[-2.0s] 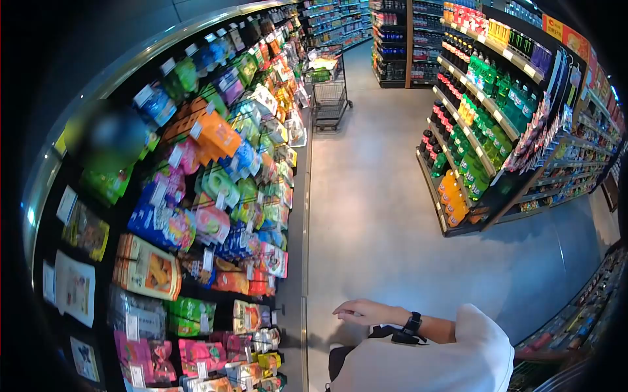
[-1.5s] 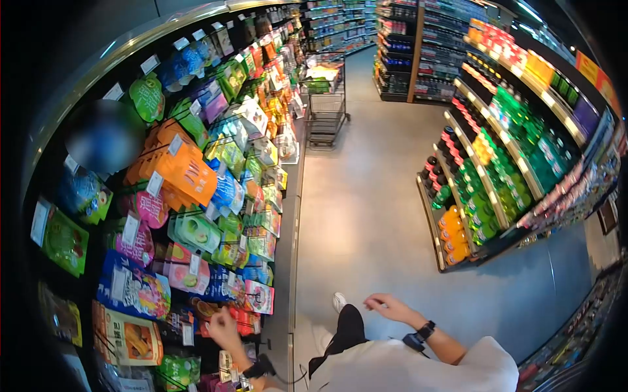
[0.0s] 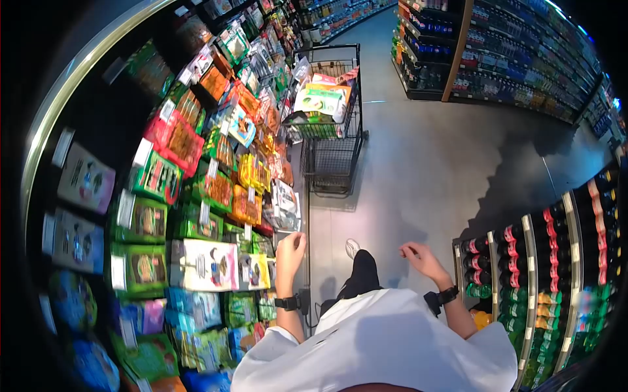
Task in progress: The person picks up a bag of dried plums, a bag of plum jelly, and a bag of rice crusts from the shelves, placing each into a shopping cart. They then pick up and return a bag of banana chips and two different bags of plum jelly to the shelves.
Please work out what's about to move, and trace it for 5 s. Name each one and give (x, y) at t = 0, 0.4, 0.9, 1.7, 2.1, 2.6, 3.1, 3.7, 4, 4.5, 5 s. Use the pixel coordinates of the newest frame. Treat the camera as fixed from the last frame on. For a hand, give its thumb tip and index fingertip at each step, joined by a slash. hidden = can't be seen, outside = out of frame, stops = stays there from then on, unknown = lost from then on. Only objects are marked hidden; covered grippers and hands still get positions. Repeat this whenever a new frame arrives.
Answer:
light green plum jelly bag: hidden hidden hidden hidden hidden hidden (316, 107) (314, 98) (311, 87) (312, 65) (314, 79)
left hand: (303, 236)/(303, 238) (296, 144)/(296, 146) (273, 136)/(275, 141) (294, 110)/(295, 114) (298, 112)/(299, 117) (308, 116)/(310, 121) (317, 115)/(320, 121) (326, 122)/(329, 127) (318, 120)/(321, 126) (310, 109)/(312, 114) (344, 71)/(327, 76)
right hand: (406, 248)/(403, 250) (386, 152)/(384, 155) (343, 81)/(340, 79) (320, 96)/(316, 88) (309, 92)/(313, 97) (309, 101)/(313, 103) (312, 107)/(310, 108) (316, 97)/(316, 99) (317, 83)/(316, 83) (320, 63)/(319, 64) (330, 74)/(330, 75)

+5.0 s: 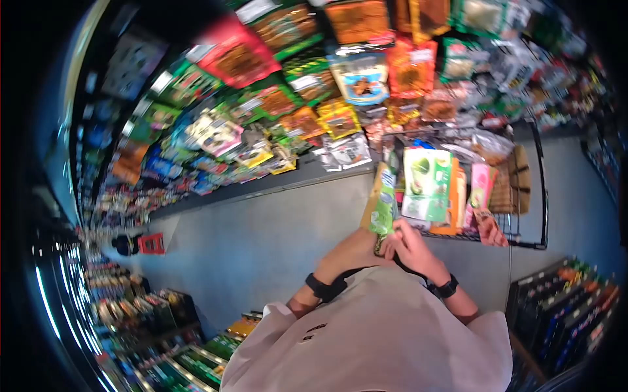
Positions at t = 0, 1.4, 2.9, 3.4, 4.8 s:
light green plum jelly bag: (382, 204) (178, 229) (172, 172) stops
left hand: (392, 263)/(393, 228) (174, 239)/(178, 235) (166, 169)/(171, 169) (166, 168)/(170, 167) (163, 165)/(169, 165)
right hand: (393, 234)/(393, 234) (179, 217)/(181, 215) (178, 191)/(182, 194) (176, 196)/(180, 198) (175, 197)/(179, 201)

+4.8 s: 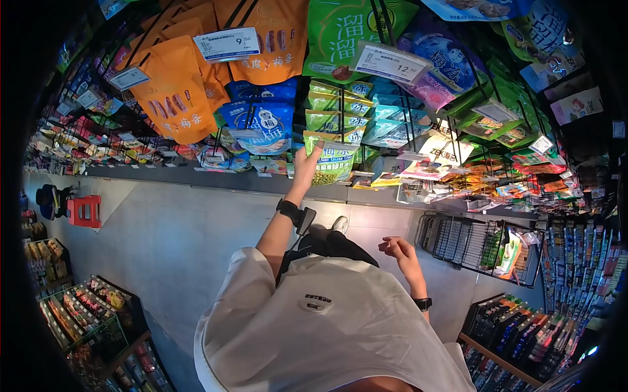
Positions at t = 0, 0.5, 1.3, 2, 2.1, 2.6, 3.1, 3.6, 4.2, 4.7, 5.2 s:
light green plum jelly bag: (331, 160) (333, 155) (333, 154) (333, 144) stops
left hand: (320, 142)/(323, 148) (324, 139)/(324, 147) (328, 138)/(324, 138) (327, 143)/(322, 141) (331, 151)/(325, 146) (328, 150)/(324, 143) (341, 166)/(325, 161) (477, 215)/(473, 215) (516, 252)/(514, 253) (505, 242)/(502, 241) (505, 262)/(502, 262)
right hand: (393, 242)/(387, 246) (391, 242)/(386, 245) (392, 243)/(386, 247) (394, 245)/(387, 248) (395, 248)/(387, 251) (405, 269)/(396, 268) (442, 301)/(434, 299) (466, 322)/(463, 318) (513, 307)/(510, 305) (531, 251)/(532, 247) (520, 249)/(519, 249)

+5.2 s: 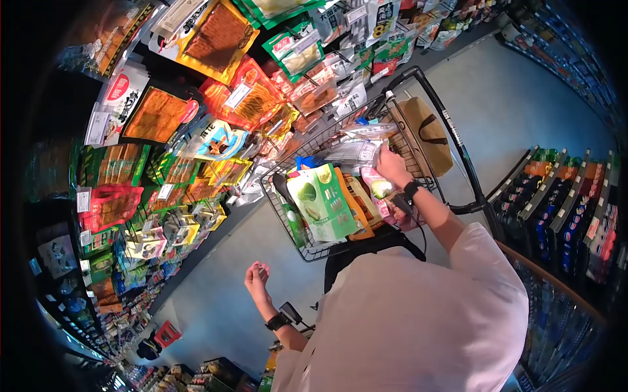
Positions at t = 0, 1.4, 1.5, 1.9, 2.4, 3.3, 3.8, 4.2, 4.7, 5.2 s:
purple and blue plum jelly bag: (378, 157) (374, 166) (342, 200) (256, 338) (236, 362) (171, 338) (157, 330) (134, 307) (125, 297) (111, 290)
left hand: (254, 265)/(258, 262) (266, 277)/(269, 273) (270, 286)/(271, 279) (270, 341)/(255, 331) (247, 367)/(238, 361) (180, 345)/(175, 337) (162, 338)/(156, 328) (136, 313)/(134, 305) (110, 289)/(110, 285) (101, 273)/(101, 269)
right hand: (378, 158)/(386, 153) (394, 176)/(398, 174) (367, 204)/(373, 198) (264, 343)/(252, 331) (230, 360)/(230, 356) (162, 333)/(165, 330) (157, 331)/(156, 322) (141, 314)/(135, 303) (129, 297)/(125, 292) (113, 291)/(111, 285)

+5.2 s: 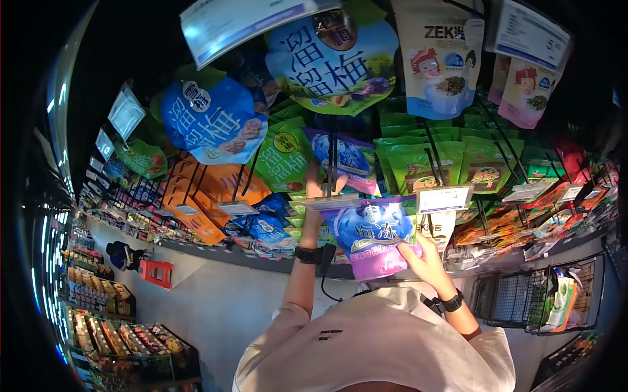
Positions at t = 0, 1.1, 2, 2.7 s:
purple and blue plum jelly bag: (374, 236) (344, 226) (339, 223) (342, 212)
left hand: (327, 180)/(326, 174) (280, 199)/(308, 188) (320, 195)/(318, 193) (320, 183)/(319, 186)
right hand: (398, 247)/(396, 230) (371, 232)/(369, 222) (367, 231)/(368, 213) (373, 203)/(373, 202)

